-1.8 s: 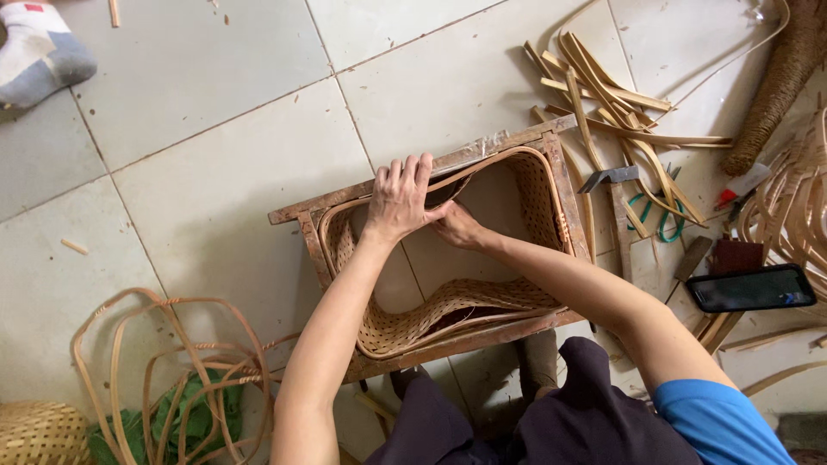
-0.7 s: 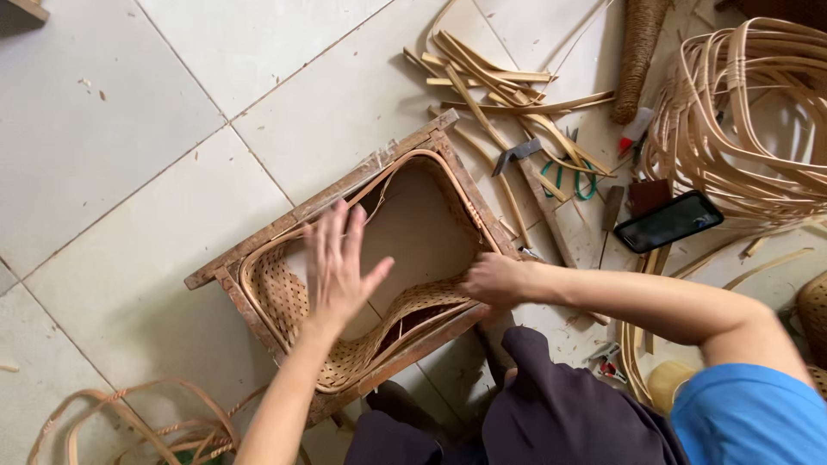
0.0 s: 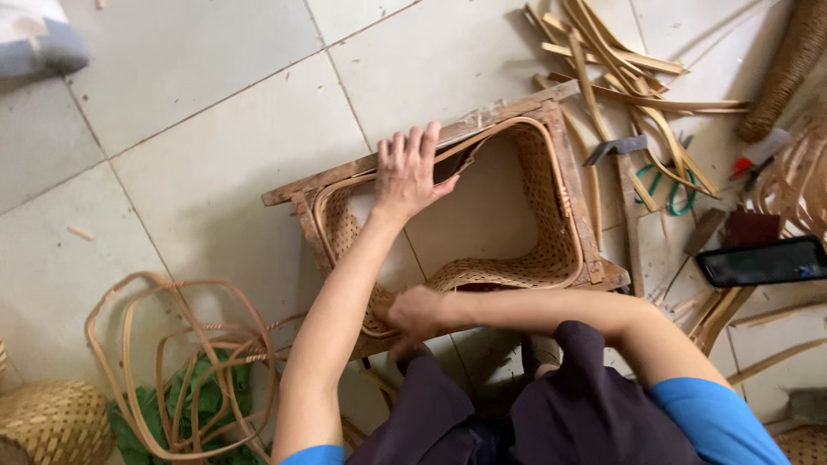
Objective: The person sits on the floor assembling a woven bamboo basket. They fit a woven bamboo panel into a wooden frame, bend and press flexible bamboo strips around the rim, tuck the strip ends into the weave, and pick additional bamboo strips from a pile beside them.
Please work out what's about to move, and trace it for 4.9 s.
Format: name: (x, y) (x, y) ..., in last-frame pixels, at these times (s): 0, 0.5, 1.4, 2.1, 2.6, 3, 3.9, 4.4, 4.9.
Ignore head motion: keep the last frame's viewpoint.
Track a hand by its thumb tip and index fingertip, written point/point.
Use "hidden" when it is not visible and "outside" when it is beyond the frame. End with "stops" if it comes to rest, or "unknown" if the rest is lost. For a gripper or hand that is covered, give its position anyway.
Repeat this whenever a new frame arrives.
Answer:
black smartphone: (762, 262) (762, 262) (762, 262) (762, 262) (762, 262) (762, 262) (762, 262) (769, 279) (794, 297)
woven bamboo basket panel: (446, 226) (444, 234) (434, 237) (442, 257) stops
left hand: (455, 177)/(431, 122) (453, 175)/(432, 125) (439, 173)/(426, 133) (455, 340)/(455, 291) (443, 333)/(445, 287) (442, 335)/(443, 287) (440, 334)/(441, 287) (436, 332)/(436, 285) (448, 322)/(447, 279)
right hand: (404, 343)/(416, 314) (410, 242)/(405, 227) (411, 195)/(403, 189) (694, 298)/(704, 301) (669, 313)/(682, 315) (654, 311)/(668, 311) (712, 290)/(774, 304) (730, 237)/outside (749, 255)/outside

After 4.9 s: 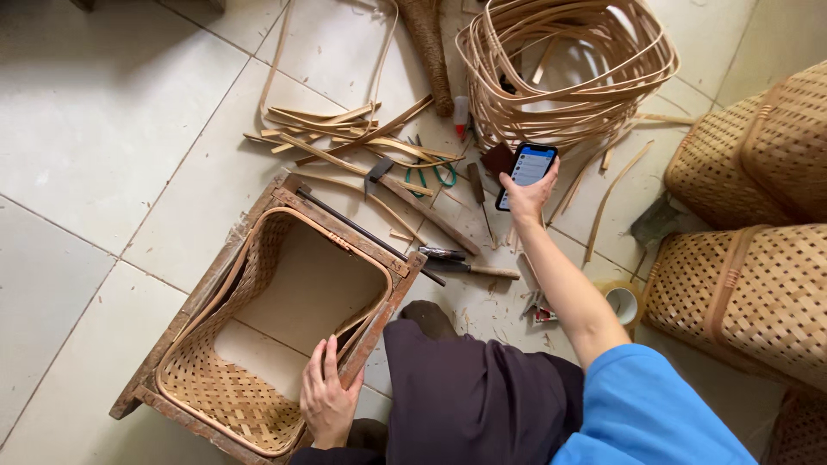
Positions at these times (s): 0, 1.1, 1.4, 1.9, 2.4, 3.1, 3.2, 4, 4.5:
black smartphone: (527, 174) (619, 299) (612, 298) hidden hidden hidden hidden hidden hidden
woven bamboo basket panel: (274, 332) (274, 332) (274, 332) (268, 307) (287, 307) (274, 305) stops
left hand: (362, 370)/(328, 338) (346, 360)/(312, 331) (366, 339)/(322, 312) (362, 347)/(329, 343) (382, 360)/(345, 331) (278, 270)/(218, 248) (276, 259)/(225, 246) (275, 263)/(232, 242) (255, 253)/(235, 251)
right hand: (500, 168)/(565, 146) (591, 294)/(629, 270) (503, 240)/(503, 216) (331, 330)/(332, 329) (345, 341)/(350, 349) (287, 296)/(286, 295) (280, 291)/(281, 290) (269, 258)/(252, 253) (264, 264)/(256, 265)

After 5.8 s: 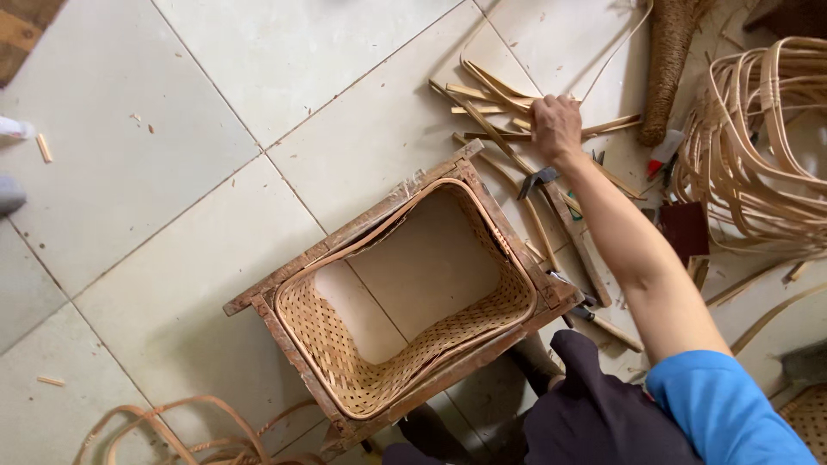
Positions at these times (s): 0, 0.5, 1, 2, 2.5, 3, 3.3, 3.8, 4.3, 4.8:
bamboo strip hoop: (553, 39) (376, 180) (400, 281) (407, 285) (404, 281) (407, 278) (411, 275) (410, 277) (412, 276) (408, 271)
left hand: outside/(473, 410) (405, 301)/(377, 256) (452, 315)/(453, 304) (445, 315)/(445, 304) (375, 268)/(365, 246) (370, 246)/(367, 229) (376, 239)/(377, 235) (377, 237)/(377, 252) (378, 301)/(374, 302) (385, 343)/(373, 335)
right hand: (531, 107)/(536, 113) (591, 203)/(564, 214) (429, 184)/(425, 175) (451, 192)/(458, 192) (485, 213)/(449, 193) (488, 227)/(460, 196) (486, 220)/(466, 195) (482, 240)/(456, 213) (445, 313)/(452, 311) (427, 297)/(425, 293)

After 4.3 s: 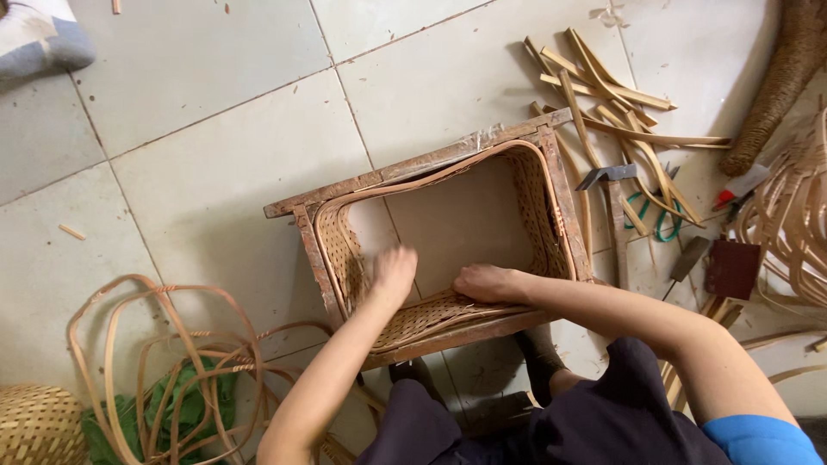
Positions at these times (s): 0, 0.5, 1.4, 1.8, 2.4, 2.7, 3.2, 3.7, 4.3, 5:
left hand: (399, 260)/(395, 260) (393, 302)/(384, 290) (418, 313)/(449, 307) (453, 332)/(455, 315) (458, 331)/(459, 318) (465, 336)/(458, 318) (458, 329)/(457, 318) (461, 351)/(456, 322) (447, 355)/(453, 320) (441, 332)/(439, 299)
right hand: (461, 291)/(468, 291) (450, 270)/(449, 266) (473, 295)/(458, 303) (505, 295)/(501, 289) (518, 305)/(527, 301) (511, 314)/(500, 301) (494, 328)/(477, 308) (500, 336)/(477, 309) (501, 339)/(487, 317) outside

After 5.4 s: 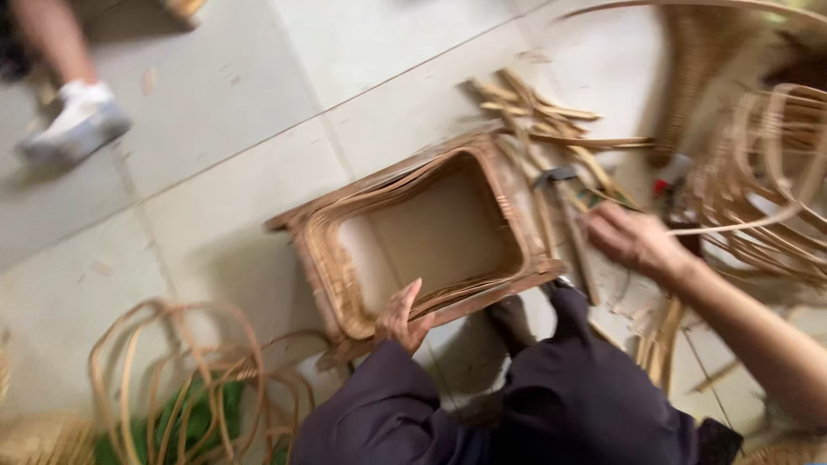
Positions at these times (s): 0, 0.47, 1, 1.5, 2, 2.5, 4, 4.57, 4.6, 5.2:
bamboo strip hoop: (704, 123) (454, 205) (440, 202) (433, 215) (424, 229) (419, 225) (438, 250) (428, 244) stops
left hand: (429, 314)/(414, 283) (388, 321)/(386, 309) (379, 329)/(374, 321) (401, 356)/(383, 325) (400, 360)/(383, 335) (400, 361)/(383, 337) (404, 378)/(389, 352) (385, 361)/(383, 344) stops
right hand: (595, 229)/(592, 223) (449, 317)/(428, 305) (430, 315)/(406, 310) (421, 318)/(409, 316) (485, 180)/(488, 153) (502, 142)/(502, 146) (574, 290)/(583, 276) (549, 237)/(545, 244) (548, 237)/(542, 242) (544, 301)/(525, 267)

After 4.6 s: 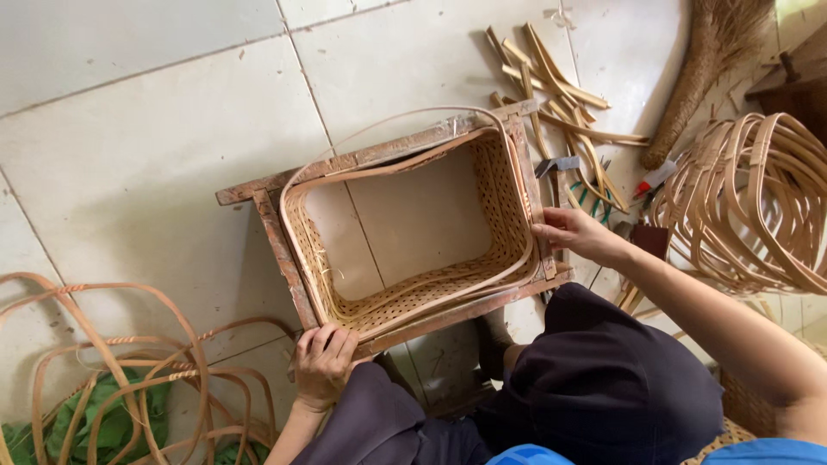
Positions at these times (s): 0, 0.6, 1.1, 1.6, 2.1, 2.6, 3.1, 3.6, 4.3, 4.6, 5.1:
bamboo strip hoop: (408, 222) (404, 221) (407, 220) (409, 207) (404, 217) (399, 216) (400, 214) (405, 220) (408, 234) (414, 239) (410, 242)
left hand: (355, 347)/(353, 331) (353, 344)/(351, 330) (348, 328)/(349, 320) (374, 320)/(352, 309) (371, 328)/(348, 318) (368, 329)/(349, 322) (368, 333)/(351, 328) (367, 335)/(355, 333) (292, 242)/(270, 244) (294, 239)/(263, 247) (349, 207)/(362, 188)
right hand: (538, 229)/(526, 230) (522, 290)/(508, 255) (519, 278)/(508, 259) (515, 263)/(508, 244) (445, 291)/(424, 269) (445, 293)/(426, 275) (504, 263)/(513, 252) (553, 240)/(541, 219) (391, 185)/(383, 179) (408, 214)/(405, 207) (405, 211)/(398, 204)

